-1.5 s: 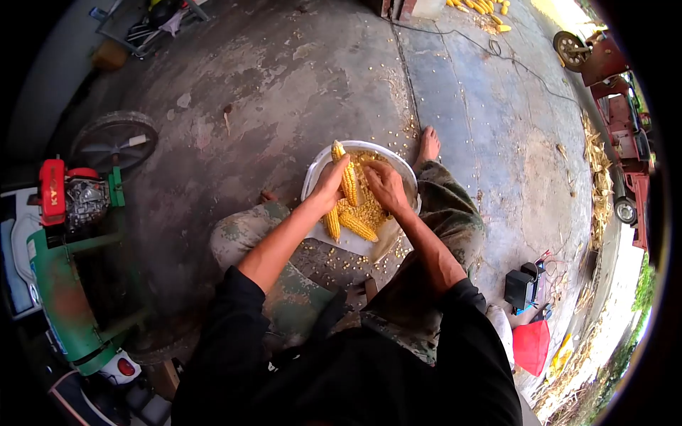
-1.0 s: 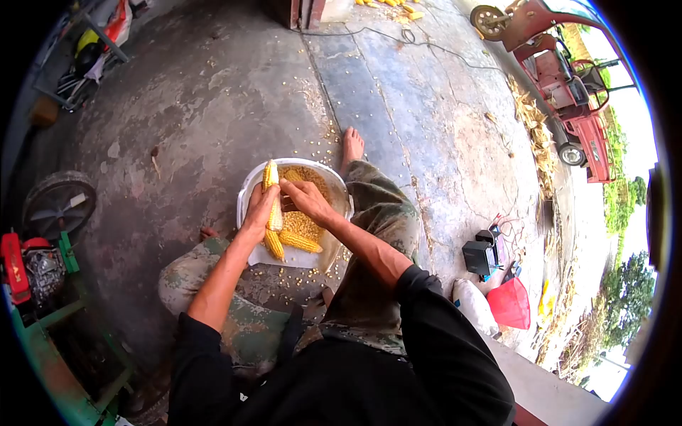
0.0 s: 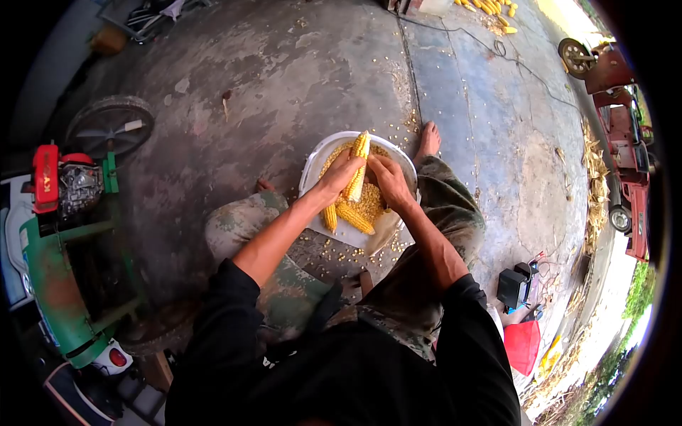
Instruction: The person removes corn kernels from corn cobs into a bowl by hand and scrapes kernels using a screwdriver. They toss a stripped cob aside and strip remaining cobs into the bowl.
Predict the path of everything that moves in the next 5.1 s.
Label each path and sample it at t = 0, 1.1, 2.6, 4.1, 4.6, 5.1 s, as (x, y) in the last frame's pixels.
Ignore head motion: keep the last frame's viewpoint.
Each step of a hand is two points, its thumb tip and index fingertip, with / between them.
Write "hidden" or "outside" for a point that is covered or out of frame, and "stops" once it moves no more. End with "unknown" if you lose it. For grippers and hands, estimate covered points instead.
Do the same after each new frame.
partly shelled yellow corn cob with a pale tip: (357, 166) (358, 171) (359, 176) stops
left hand: (364, 159)/(369, 151) (368, 159)/(370, 153) (374, 163)/(374, 151) (370, 160)/(372, 161) (368, 172)/(368, 167) (369, 167)/(370, 152)

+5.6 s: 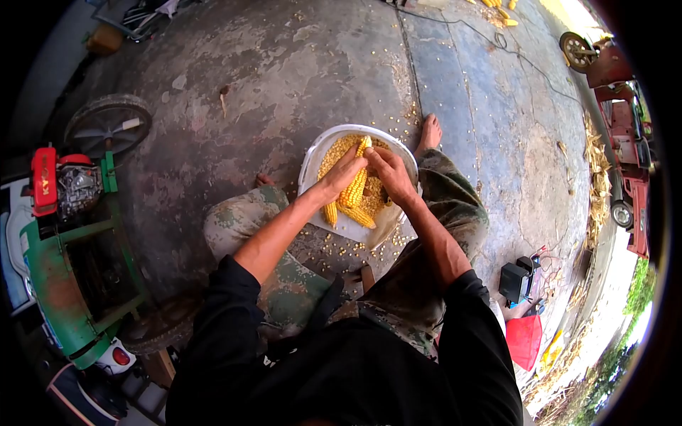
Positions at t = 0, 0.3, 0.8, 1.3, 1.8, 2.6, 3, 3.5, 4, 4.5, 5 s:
partly shelled yellow corn cob with a pale tip: (358, 171) (354, 169) (359, 171) (358, 173) (352, 171) (353, 174) (353, 177) (354, 177) (358, 178) (360, 179) (361, 187)
left hand: (368, 158)/(370, 143) (371, 157)/(369, 142) (371, 161)/(371, 143) (368, 157)/(371, 146) (366, 161)/(361, 145) (370, 160)/(371, 151) (374, 177)/(363, 153) (375, 172)/(376, 162) (366, 157)/(375, 166) (362, 152)/(373, 164) (371, 160)/(380, 170)

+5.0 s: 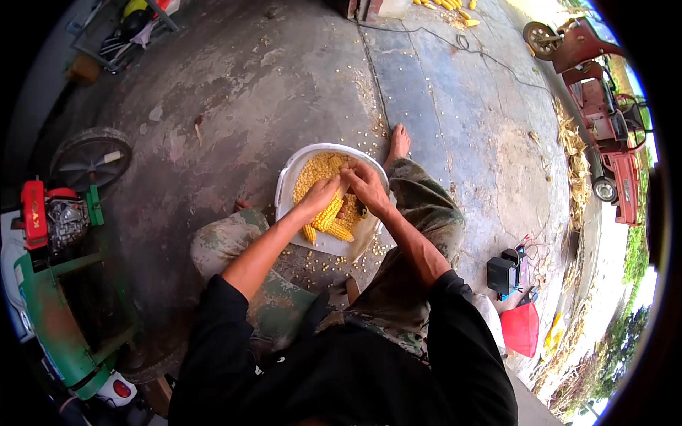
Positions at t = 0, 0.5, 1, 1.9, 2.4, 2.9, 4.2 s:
partly shelled yellow corn cob with a pale tip: (331, 202) (334, 207) (340, 206) (359, 228) (356, 230) (361, 226) (368, 217)
left hand: (338, 175)/(348, 184) (340, 177)/(350, 191) (338, 180)/(352, 188) (347, 213)/(350, 224) (350, 214)/(350, 217) (357, 218)/(357, 221) (353, 207)/(362, 214)
right hand: (344, 172)/(342, 167) (346, 172)/(343, 166) (353, 174)/(352, 174) (363, 178)/(351, 190) (359, 176)/(349, 183) (368, 171)/(357, 178) (385, 166)/(373, 169)

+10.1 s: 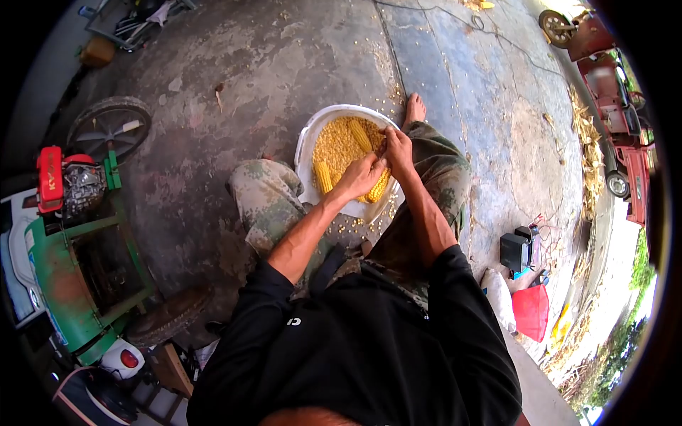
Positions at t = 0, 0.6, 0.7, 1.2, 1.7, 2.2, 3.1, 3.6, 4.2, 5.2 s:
partly shelled yellow corn cob with a pale tip: (380, 176) (386, 169) (386, 169) (385, 167) (385, 167) (379, 165) (341, 146) (340, 157) (340, 153) (343, 158)
left hand: (385, 162)/(377, 166) (386, 162)/(378, 170) (386, 163)/(379, 171) (373, 149)/(375, 166) (375, 149)/(377, 163) (363, 145)/(364, 162) (349, 149)/(350, 151) (352, 159)/(346, 159) (352, 159)/(351, 154) (342, 145)/(353, 150)
right hand: (388, 128)/(380, 132) (403, 124)/(393, 128) (400, 125)/(391, 129) (407, 124)/(398, 127) (407, 126)/(397, 129) (405, 124)/(394, 126) (390, 135)/(383, 137) (366, 173)/(357, 173) (358, 161)/(343, 168) (362, 162)/(347, 175)

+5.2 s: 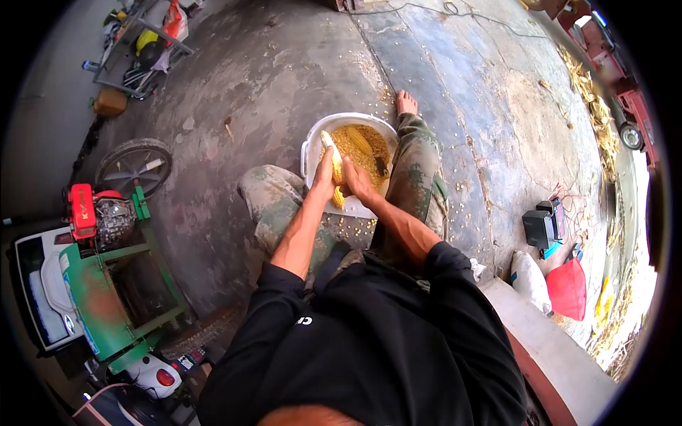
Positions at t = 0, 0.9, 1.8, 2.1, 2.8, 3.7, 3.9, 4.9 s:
partly shelled yellow corn cob with a pale tip: (332, 159) (335, 161) (332, 160) (331, 161) (333, 164) (339, 164) (341, 165) (348, 164)
left hand: (330, 147)/(342, 151) (329, 144)/(342, 151) (329, 143)/(340, 148) (324, 143)/(336, 149) (330, 145)/(340, 154) (333, 146)/(346, 152) (335, 146)/(348, 153) (343, 146)/(356, 152)
right hand: (347, 158)/(339, 173) (352, 153)/(338, 164) (345, 162)/(340, 162) (348, 155)/(337, 164) (345, 163)/(344, 175) (350, 157)/(348, 179) (353, 157)/(349, 177) (358, 154)/(353, 161)

